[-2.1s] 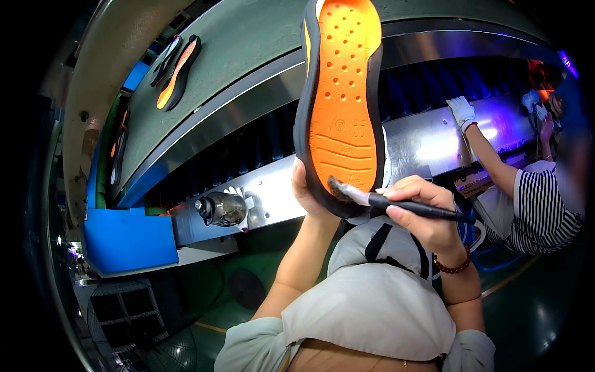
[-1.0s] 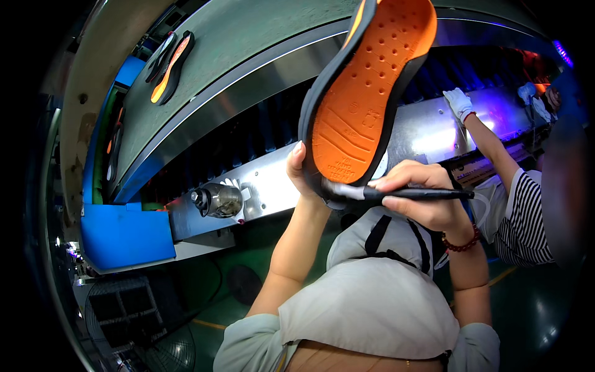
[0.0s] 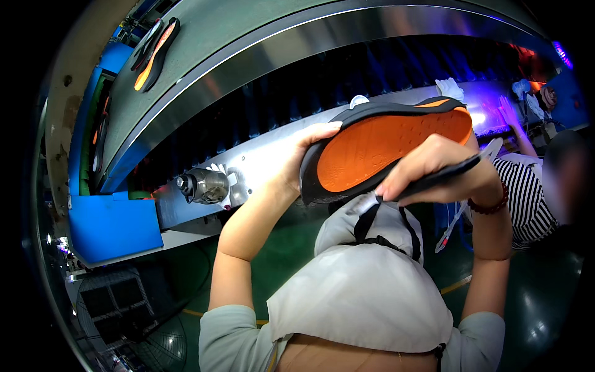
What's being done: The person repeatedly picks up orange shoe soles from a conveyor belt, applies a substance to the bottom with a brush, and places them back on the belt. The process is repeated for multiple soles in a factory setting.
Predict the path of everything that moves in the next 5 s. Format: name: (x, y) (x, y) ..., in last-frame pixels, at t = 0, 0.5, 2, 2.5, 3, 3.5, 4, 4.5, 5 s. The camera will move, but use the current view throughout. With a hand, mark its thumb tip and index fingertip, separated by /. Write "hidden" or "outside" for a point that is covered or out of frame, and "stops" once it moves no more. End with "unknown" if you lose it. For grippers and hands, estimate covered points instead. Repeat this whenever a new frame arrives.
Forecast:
orange and black shoe sole: (383, 149) (367, 165) (339, 140) (347, 137) (297, 98) (290, 97) (297, 99) (337, 75) (390, 137)
black-handled brush with feed tube: (416, 185) (419, 175) (386, 184) (394, 111) (389, 177) (397, 173) (413, 177) (397, 189) (411, 178)
left hand: (334, 126)/(355, 125) (321, 141)/(340, 141) (290, 113)/(334, 107) (292, 108)/(342, 97) (236, 102)/(304, 51) (222, 99)/(283, 43) (226, 99)/(292, 49) (289, 119)/(325, 99) (361, 127)/(373, 139)
right hand: (400, 199)/(387, 189) (412, 190)/(404, 182) (374, 185)/(369, 176) (378, 127)/(372, 116) (383, 179)/(380, 164) (393, 186)/(388, 169) (410, 196)/(406, 180) (392, 203)/(385, 189) (407, 196)/(395, 186)

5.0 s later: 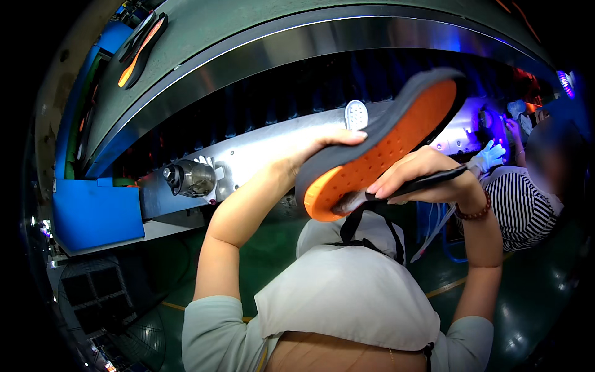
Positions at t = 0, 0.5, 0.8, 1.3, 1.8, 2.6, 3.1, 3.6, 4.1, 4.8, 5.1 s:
orange and black shoe sole: (383, 147) (366, 168) (355, 163) (351, 166) (344, 137) (349, 118) (343, 111) (351, 136) (332, 145) (279, 180) (265, 177)
black-handled brush with feed tube: (402, 189) (429, 196) (436, 192) (436, 175) (414, 159) (378, 177) (413, 155) (372, 202) (364, 203) (376, 170) (392, 172)
left hand: (358, 136)/(366, 147) (349, 148)/(355, 159) (323, 148)/(336, 154) (300, 154)/(316, 159) (300, 149)/(337, 148) (318, 136)/(345, 128) (309, 135)/(348, 126) (318, 143)/(351, 140) (304, 152)/(335, 148) (254, 199)/(278, 190) (222, 205)/(254, 192)
right hand: (397, 205)/(386, 195) (416, 206)/(408, 200) (427, 200)/(418, 193) (431, 186)/(423, 177) (418, 163)/(408, 149) (369, 170)/(371, 161) (401, 159)/(401, 145) (371, 198)/(371, 189) (360, 195)/(359, 188) (373, 165)/(371, 161) (389, 167)/(388, 162)

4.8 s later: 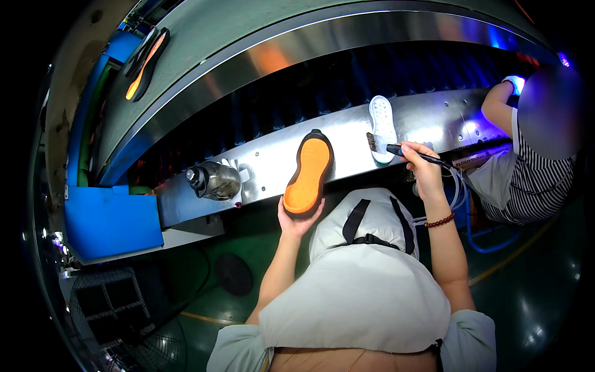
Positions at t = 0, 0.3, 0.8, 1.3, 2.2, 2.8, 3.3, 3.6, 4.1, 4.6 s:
orange and black shoe sole: (309, 174) (300, 167) (190, 34) (187, 31) (193, 31) (184, 41) stops
black-handled brush with feed tube: (407, 152) (421, 154) (416, 155) (414, 159) (412, 162) (423, 132) (435, 141) (437, 144) (425, 131) (423, 158)
left hand: (283, 196)/(307, 186) (255, 200)/(286, 185) (171, 76)/(203, 50) (178, 54)/(189, 47) (197, 49)/(160, 61) outside outside outside (334, 14)/(324, 12) (291, 82)/(302, 64)
right hand: (405, 147)/(402, 143) (418, 149)/(416, 146) (411, 152)/(410, 148) (410, 155)/(409, 153) (408, 157)/(407, 154) (419, 129)/(412, 126) (433, 138)/(426, 134) (436, 138)/(428, 136) (420, 130)/(419, 125) (417, 152)/(416, 150)

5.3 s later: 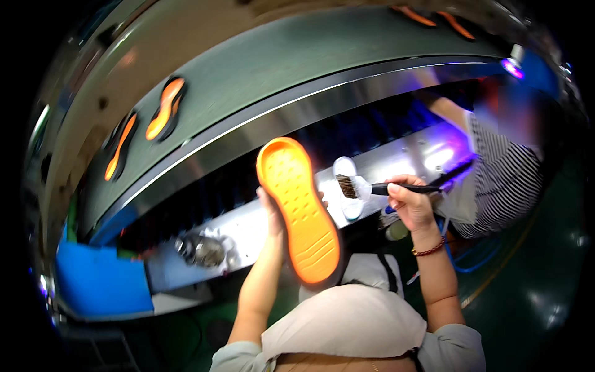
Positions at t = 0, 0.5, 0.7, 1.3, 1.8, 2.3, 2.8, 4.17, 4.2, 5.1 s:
orange and black shoe sole: (299, 212) (322, 205) (328, 200) (342, 195) (325, 186) (324, 173) (332, 148) (370, 145) (379, 160) (357, 185)
black-handled brush with feed tube: (389, 189) (337, 161) (333, 170) (349, 176) (374, 198) (388, 219) (394, 198) (386, 201) (389, 203) (401, 190)
left hand: (256, 192)/(305, 178) (276, 196)/(317, 173) (281, 194)/(310, 172) (272, 194)/(304, 166) (249, 196)/(289, 156) (230, 187)/(266, 144) (229, 161)/(268, 124) (302, 163)/(330, 153) (312, 165)/(340, 158) (302, 194)/(316, 192)
right hand: (389, 188)/(386, 183) (331, 163)/(329, 160) (325, 175)/(323, 172) (345, 184)/(339, 179) (369, 210)/(362, 204) (388, 227)/(379, 218) (397, 202)/(391, 194) (389, 214)/(383, 202) (392, 217)/(385, 207) (404, 203)/(395, 198)

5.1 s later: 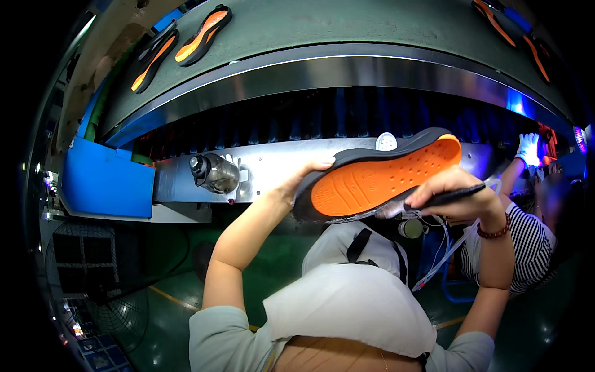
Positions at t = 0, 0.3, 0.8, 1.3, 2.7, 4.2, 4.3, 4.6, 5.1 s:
orange and black shoe sole: (379, 179) (339, 153) (366, 169) (365, 167) (330, 118) (378, 183) (377, 183) (372, 185) (358, 186)
black-handled brush with feed tube: (430, 201) (419, 183) (389, 144) (400, 144) (416, 203) (441, 206) (438, 191) (442, 195) (453, 204)
left hand: (325, 157)/(343, 160) (302, 130)/(343, 129) (320, 139)/(363, 133) (314, 136)/(360, 126) (262, 102)/(320, 75) (357, 157)/(365, 167) (355, 157)/(362, 167) (330, 160)/(339, 168) (303, 167)/(314, 172)
right hand: (426, 215)/(420, 206) (419, 194)/(418, 175) (381, 148)/(381, 139) (391, 154)/(390, 146) (410, 215)/(407, 203) (436, 216)/(429, 208) (436, 203)/(430, 192) (440, 216)/(436, 206) (446, 213)/(442, 204)

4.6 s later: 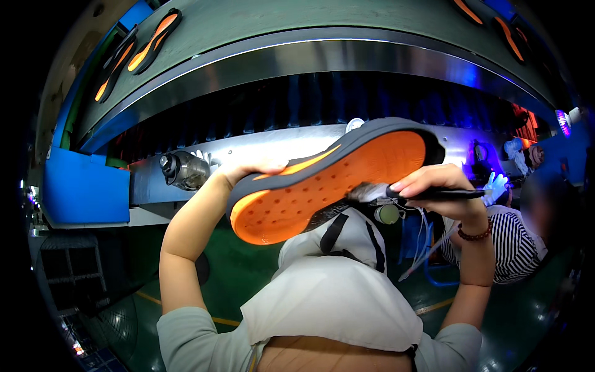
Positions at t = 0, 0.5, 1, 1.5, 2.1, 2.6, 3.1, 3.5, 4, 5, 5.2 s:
orange and black shoe sole: (335, 183) (321, 183) (342, 170) (294, 166) (197, 19) stops
orange and black shoe sole: (469, 11) (469, 11) (469, 11) (469, 11) (469, 11) (469, 11) (469, 11) (526, 43) (339, 6) (287, 131) (301, 146)
black-handled brush with feed tube: (414, 193) (427, 201) (379, 167) (373, 198) (384, 206) (378, 205) (409, 189) (416, 198) (388, 173) (397, 179) (361, 160)
left hand: (290, 157)/(303, 163) (265, 165)/(279, 168) (298, 164)/(320, 161) (254, 161)/(282, 156) (188, 48)/(210, 37) (246, 10)/(246, 3) (452, 24)/(449, 2) (464, 21)/(457, 11) (302, 35)/(295, 27) (241, 143)/(287, 124) (257, 117)/(311, 111)
right hand: (411, 215)/(407, 205) (420, 211)/(415, 202) (377, 172)/(373, 162) (375, 199)/(370, 192) (395, 211)/(394, 204) (377, 205)/(376, 198) (406, 189)/(405, 185) (413, 197)/(413, 193) (386, 173)/(384, 169) (400, 183)/(399, 169) (364, 161)/(361, 150)

